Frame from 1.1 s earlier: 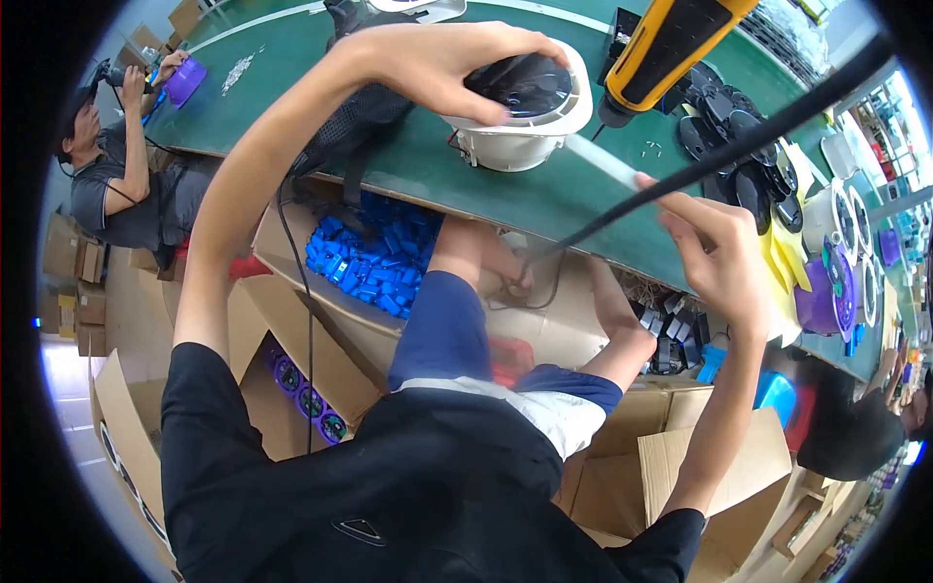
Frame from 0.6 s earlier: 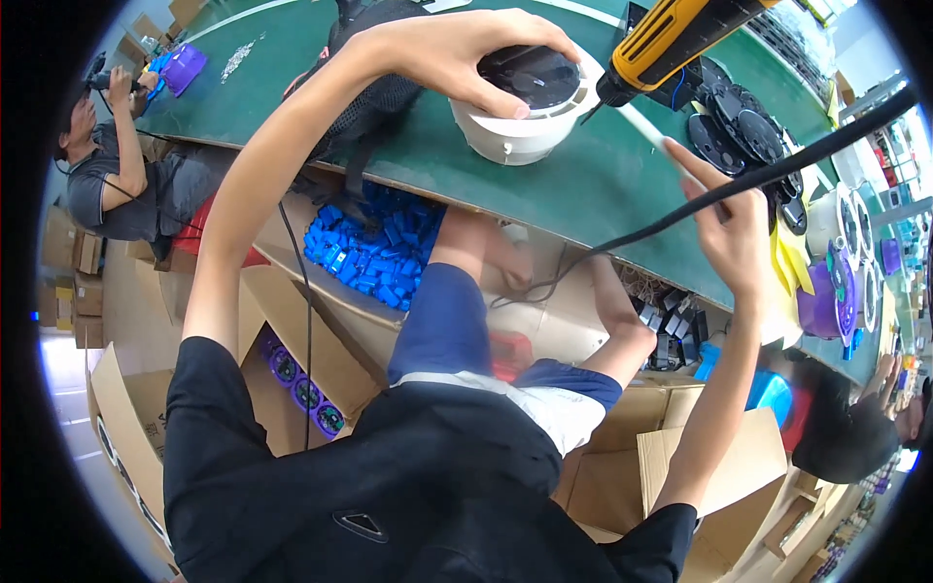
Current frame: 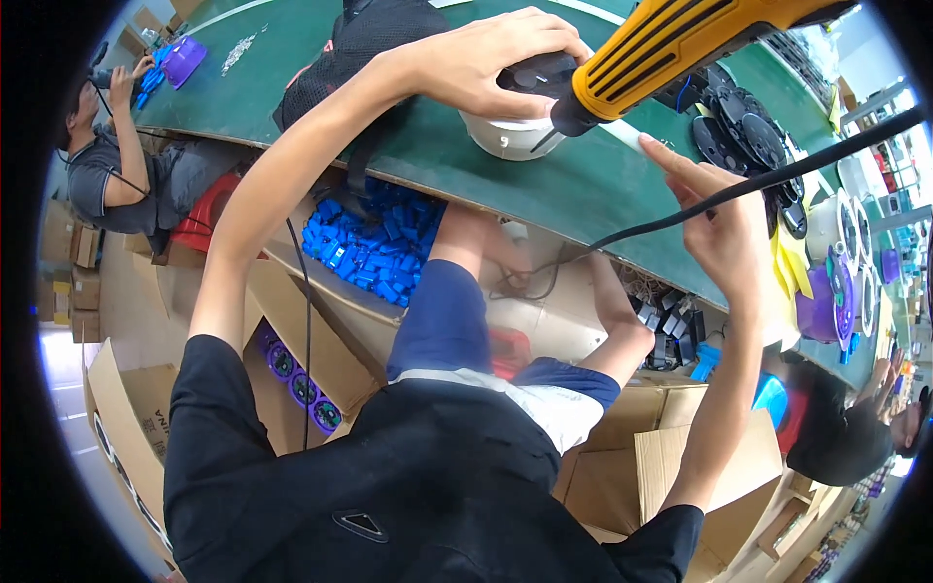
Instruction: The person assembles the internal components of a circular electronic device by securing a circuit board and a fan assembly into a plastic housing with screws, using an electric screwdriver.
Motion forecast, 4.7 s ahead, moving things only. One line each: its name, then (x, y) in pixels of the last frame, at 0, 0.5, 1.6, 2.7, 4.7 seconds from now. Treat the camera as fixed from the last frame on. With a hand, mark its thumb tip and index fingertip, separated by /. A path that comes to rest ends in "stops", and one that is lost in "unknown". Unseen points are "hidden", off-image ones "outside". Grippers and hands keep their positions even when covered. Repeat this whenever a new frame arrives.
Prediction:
black round cover: (536, 76) (532, 64) (539, 63) (534, 54) (427, 29)
white flat pry stick: (633, 138) (627, 128) (659, 123) (623, 119) (692, 147)
white round device housing with circuit board: (522, 117) (526, 111) (543, 98) (522, 96) (530, 73)
left hand: (526, 107)/(570, 62) (534, 95)/(572, 47) (531, 112)/(596, 59) (538, 88)/(562, 32) outside
right hand: (688, 194)/(649, 141) (674, 191)/(643, 133) (707, 188)/(681, 134) (676, 172)/(640, 118) (703, 192)/(710, 166)

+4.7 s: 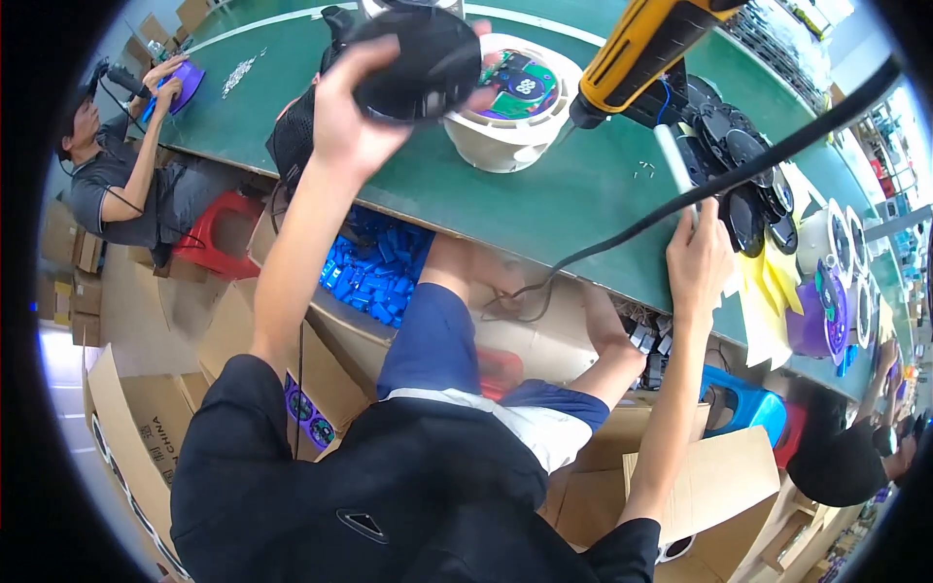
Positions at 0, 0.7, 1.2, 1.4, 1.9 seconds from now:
black round cover: (415, 64) (666, 298) (733, 213) hidden hidden
white flat pry stick: (678, 172) (686, 210) stops
yellow electric screwdriver: (656, 36) (656, 36) (656, 36) (656, 36) outside
white round device housing with circuit board: (509, 108) (509, 108) (509, 108) (509, 108) (524, 92)
left hand: (390, 28)/(451, 17) (488, 283)/(501, 273) (427, 143)/(432, 135) (462, 73)/(463, 51) (511, 116)/(509, 65)
right hand: (690, 216)/(697, 190) (685, 307)/(681, 314) (746, 204)/(763, 176) (617, 130)/(645, 29) unknown

